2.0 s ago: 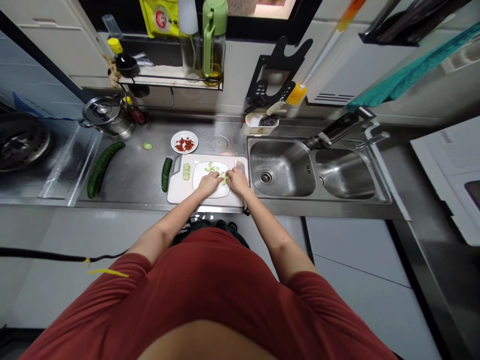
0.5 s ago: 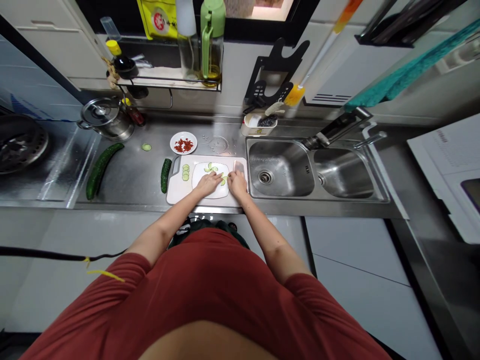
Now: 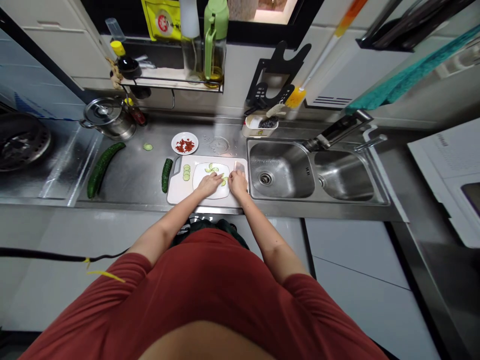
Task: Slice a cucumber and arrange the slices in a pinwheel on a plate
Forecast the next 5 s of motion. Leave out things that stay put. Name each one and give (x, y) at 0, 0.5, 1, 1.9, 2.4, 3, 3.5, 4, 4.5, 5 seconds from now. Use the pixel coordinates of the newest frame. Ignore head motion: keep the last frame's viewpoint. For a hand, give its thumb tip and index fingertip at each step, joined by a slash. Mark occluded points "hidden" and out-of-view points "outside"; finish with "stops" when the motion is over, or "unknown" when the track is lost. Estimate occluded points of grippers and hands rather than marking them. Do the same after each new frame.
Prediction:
thin cucumber slice: (186, 178) (186, 178) (186, 178) (186, 178) (186, 178) (186, 178) (186, 178) (184, 177) (192, 165) (204, 164)
left hand: (218, 183)/(224, 182) (218, 183)/(223, 182) (218, 185)/(223, 183) (218, 185)/(223, 181) (216, 185)/(222, 182) (199, 179)/(201, 174) (185, 179)/(182, 177) (186, 180)/(184, 177) (193, 164)/(190, 163) (205, 163)/(201, 158)
right hand: (230, 178)/(230, 177) (229, 178)/(228, 177) (228, 179)/(227, 177) (225, 178)/(226, 175) (231, 176)/(231, 175) (232, 180)/(229, 180) (233, 183)/(231, 183) (232, 185)/(230, 186) (228, 178)/(225, 177) (209, 161)/(208, 160)

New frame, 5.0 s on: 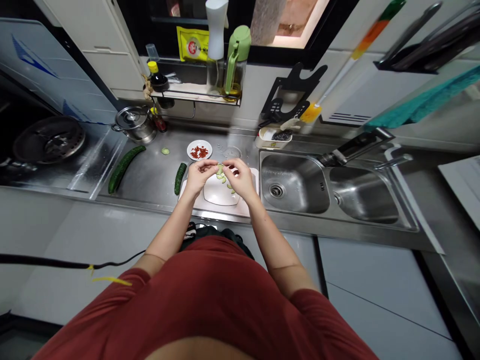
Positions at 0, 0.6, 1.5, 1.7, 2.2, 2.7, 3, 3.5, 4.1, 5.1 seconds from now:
thin cucumber slice: (221, 168) (224, 168) (222, 164) (223, 164) (225, 166) (224, 180) (222, 188) (221, 193) stops
left hand: (220, 168)/(217, 164) (220, 163)/(222, 162) (224, 165)/(218, 153) (225, 164)/(218, 152) (226, 166)/(223, 154) (223, 180)/(223, 174) (222, 189)/(222, 185) (218, 192)/(220, 190) stops
right hand: (224, 167)/(222, 165) (227, 164)/(227, 168) (225, 169)/(226, 172) (226, 168)/(226, 173) (227, 169)/(227, 174) (225, 184)/(225, 187) (224, 193)/(223, 195) (223, 197)/(222, 199) stops

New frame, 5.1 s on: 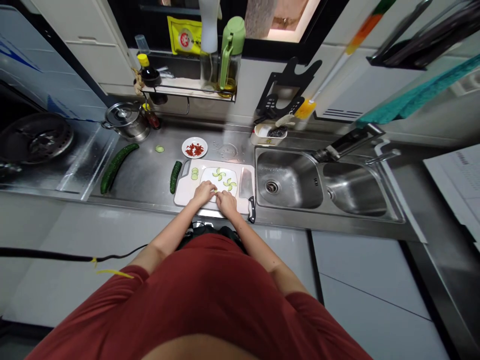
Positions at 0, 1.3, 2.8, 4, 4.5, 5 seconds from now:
thin cucumber slice: (194, 176) (194, 176) (194, 176) (214, 170) (214, 170) (211, 168)
left hand: (215, 192)/(217, 190) (214, 192)/(217, 190) (196, 177)/(192, 175) (207, 164)/(215, 172) (214, 164)/(218, 166) (213, 170)/(210, 155)
right hand: (218, 197)/(217, 196) (217, 197)/(216, 196) (232, 200)/(230, 198) (218, 165)/(219, 168) (218, 166)/(217, 168) (216, 169)/(215, 172)

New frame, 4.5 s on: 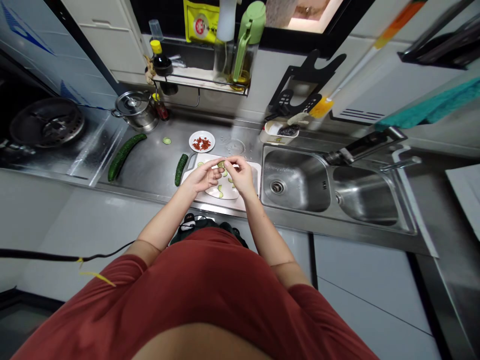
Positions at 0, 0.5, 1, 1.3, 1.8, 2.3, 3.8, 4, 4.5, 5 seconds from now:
thin cucumber slice: (222, 165) (218, 162) (217, 161) (218, 161) (222, 166) (221, 186) (220, 189) stops
left hand: (221, 159)/(225, 161) (220, 165)/(218, 149) (221, 166)/(217, 147) (220, 166)/(217, 149) (221, 169)/(220, 163) (218, 185)/(217, 184) (216, 194)/(221, 192) stops
right hand: (225, 161)/(224, 163) (223, 163)/(222, 167) (223, 163)/(223, 168) (224, 162)/(224, 168) (226, 167)/(226, 169) (224, 183)/(224, 184) (224, 188)/(223, 188) (224, 190)/(222, 190) stops

